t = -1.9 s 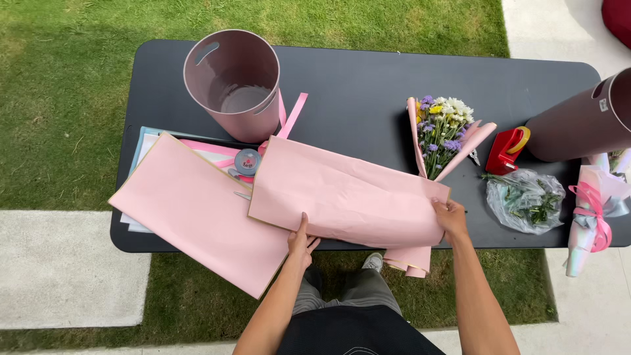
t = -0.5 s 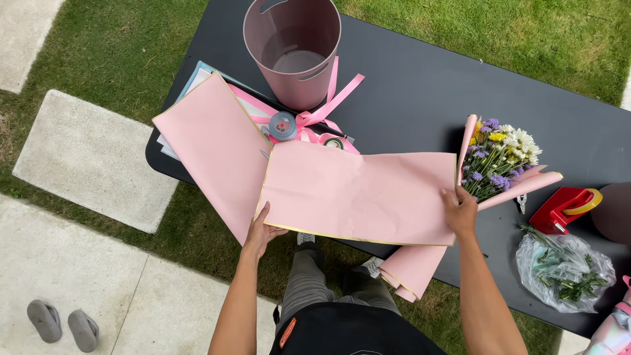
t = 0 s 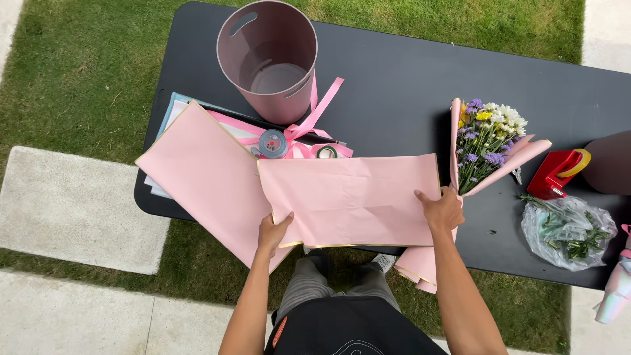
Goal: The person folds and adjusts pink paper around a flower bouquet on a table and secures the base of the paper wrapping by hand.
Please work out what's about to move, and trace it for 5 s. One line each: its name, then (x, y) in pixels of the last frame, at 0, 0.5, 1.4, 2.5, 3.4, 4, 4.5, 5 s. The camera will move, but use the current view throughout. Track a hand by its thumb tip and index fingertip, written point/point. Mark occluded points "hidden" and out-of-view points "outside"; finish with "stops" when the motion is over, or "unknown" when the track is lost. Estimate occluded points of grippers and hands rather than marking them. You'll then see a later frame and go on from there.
pink gold-edged wrapping paper sheet: (350, 200) (372, 183) (385, 117) (406, 202) (375, 180) (362, 176) (359, 180) (367, 178)
left hand: (296, 213)/(289, 215) (298, 197)/(298, 190) (370, 181)/(397, 160) (329, 138)/(345, 147) (292, 171)/(290, 171) (332, 187)/(327, 169) (326, 191)/(323, 183) (354, 195)/(348, 168)
right hand: (420, 197)/(437, 193) (457, 196)/(462, 196) (435, 172)/(417, 142) (487, 241)/(485, 240) (455, 203)/(463, 204) (391, 192)/(397, 190) (402, 202)/(420, 190) (388, 200)/(403, 176)

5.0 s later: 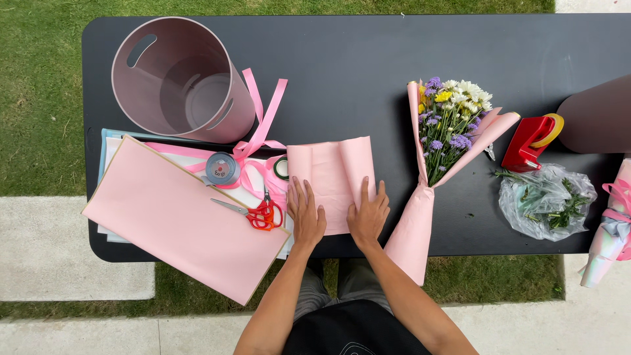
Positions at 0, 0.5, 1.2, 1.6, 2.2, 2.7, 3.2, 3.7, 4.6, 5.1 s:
pink gold-edged wrapping paper sheet: (330, 187) (335, 187) (345, 188) (345, 184) (347, 183) (339, 179) (328, 176) (325, 174) (330, 172) (324, 171)
left hand: (319, 208)/(307, 180) (323, 199)/(297, 189) (335, 206)/(311, 191) (342, 197)/(305, 174) (320, 203)/(302, 170) (299, 177)/(256, 169) (288, 177)/(259, 157) (263, 183)/(243, 177) (281, 183)/(266, 170) (280, 183)/(266, 170)
right hand: (356, 205)/(367, 178) (356, 197)/(375, 188) (361, 197)/(377, 193) (346, 205)/(385, 187) (369, 206)/(389, 188) (400, 194)/(408, 182) (380, 194)/(379, 185) (385, 186)/(396, 170) (386, 172)/(398, 166) (370, 176)/(380, 171)

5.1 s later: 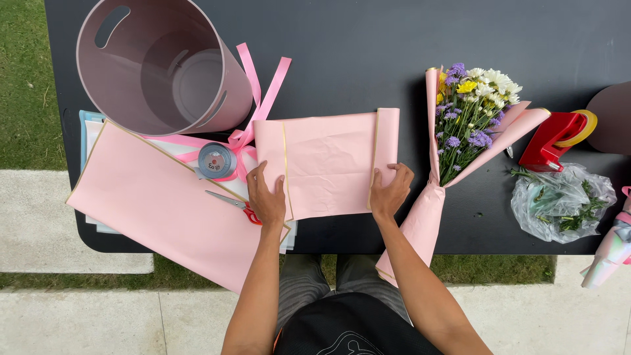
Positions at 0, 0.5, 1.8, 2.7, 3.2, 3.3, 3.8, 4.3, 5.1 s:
pink gold-edged wrapping paper sheet: (328, 165) (329, 166) (328, 171) (328, 171) (332, 172) (330, 171) (331, 165) (337, 168) (326, 212)
left hand: (280, 177)/(265, 163) (277, 185)/(270, 162) (314, 178)/(288, 159) (285, 170)/(283, 153) (285, 170)/(275, 176) (291, 172)/(285, 177) (321, 177)/(295, 167) (286, 154)/(249, 147) (266, 189)/(262, 163)
right hand: (377, 171)/(388, 167) (382, 186)/(385, 162) (350, 186)/(371, 166) (376, 174)/(387, 154) (380, 176)/(391, 173) (377, 180)/(382, 173) (354, 184)/(370, 165) (329, 186)/(360, 162) (367, 230)/(369, 221)

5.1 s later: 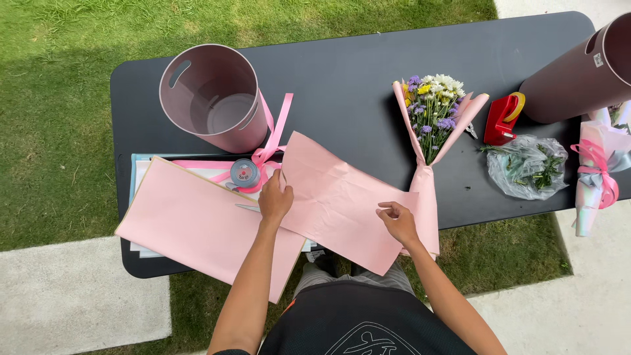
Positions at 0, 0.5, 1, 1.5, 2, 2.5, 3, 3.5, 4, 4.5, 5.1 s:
pink gold-edged wrapping paper sheet: (340, 202) (360, 211) (347, 185) (350, 176) (351, 178) (350, 180) (350, 180) (350, 168) (350, 180) (351, 180) (353, 165)
left hand: (287, 188)/(281, 170) (336, 170)/(348, 164) (346, 124)/(333, 103) (322, 125)/(325, 120) (325, 132)/(327, 120) (333, 158)/(341, 135) (336, 156)/(342, 136) (324, 124)/(329, 117) (327, 169)/(326, 171) (336, 155)/(328, 121) (332, 149)/(322, 143)
right hand: (378, 213)/(378, 206) (365, 165)/(359, 142) (370, 117)/(365, 119) (370, 116)/(365, 113) (368, 129)/(363, 114) (373, 149)/(359, 129) (366, 160)/(358, 138) (365, 116)/(363, 108) (374, 159)/(372, 159) (373, 147)/(374, 142) (381, 159)/(397, 155)

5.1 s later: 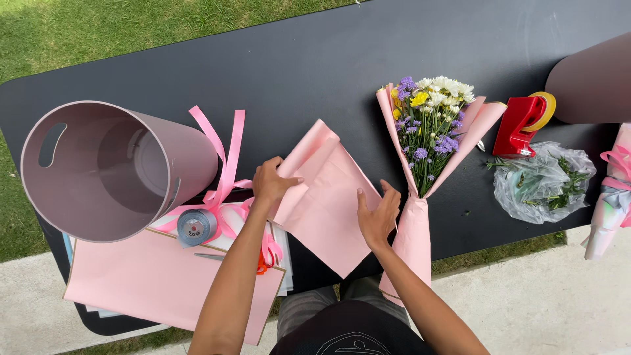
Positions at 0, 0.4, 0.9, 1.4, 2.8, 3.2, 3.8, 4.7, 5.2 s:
pink gold-edged wrapping paper sheet: (327, 200) (312, 208) (306, 210) (294, 214) (331, 208) (353, 206) (402, 201) (418, 212) (402, 223)
left hand: (301, 182)/(288, 172) (273, 223)/(255, 219) (281, 229)/(262, 230) (288, 227)/(270, 233) (329, 219)/(312, 218) (349, 216)/(329, 210) (397, 212)/(380, 211) (421, 230)/(415, 220) (411, 228)/(393, 218)
right hand: (361, 192)/(380, 184) (354, 208)/(385, 196) (360, 210)/(360, 206) (317, 217)/(318, 216) (340, 212)/(350, 210) (364, 213)/(371, 209) (425, 214)/(432, 214) (430, 224)/(437, 224) (421, 254)/(411, 240)

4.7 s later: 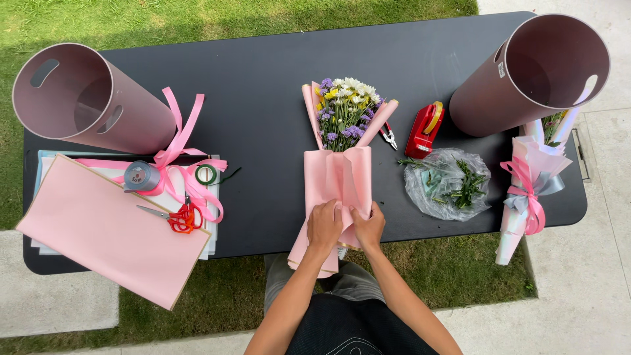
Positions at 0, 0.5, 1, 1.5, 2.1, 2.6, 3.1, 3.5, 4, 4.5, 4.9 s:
pink gold-edged wrapping paper sheet: (339, 194) (319, 196) (312, 199) (332, 180) (336, 179) (336, 183) (336, 184) (338, 179) (337, 182) (333, 197) (330, 203)
flower bouquet in pink paper: (337, 158) (337, 158) (337, 158) (337, 158) (338, 166) (337, 172) stops
left hand: (338, 207)/(337, 202) (324, 200)/(316, 196) (307, 207)/(312, 199) (313, 184)/(315, 187) (317, 176)/(319, 173) (318, 185)/(319, 182) (317, 185)/(318, 182) (319, 181)/(323, 180) (322, 182)/(324, 181) (313, 194)/(315, 195) (310, 201)/(312, 202)
right hand: (350, 208)/(357, 209) (331, 225)/(324, 211) (332, 208)/(326, 206) (348, 193)/(351, 186) (355, 193)/(358, 189) (349, 194)/(351, 192) (348, 196)/(350, 194) (347, 192)/(347, 190) (345, 189)/(353, 185) (351, 204)/(349, 202) (350, 210)/(348, 208)

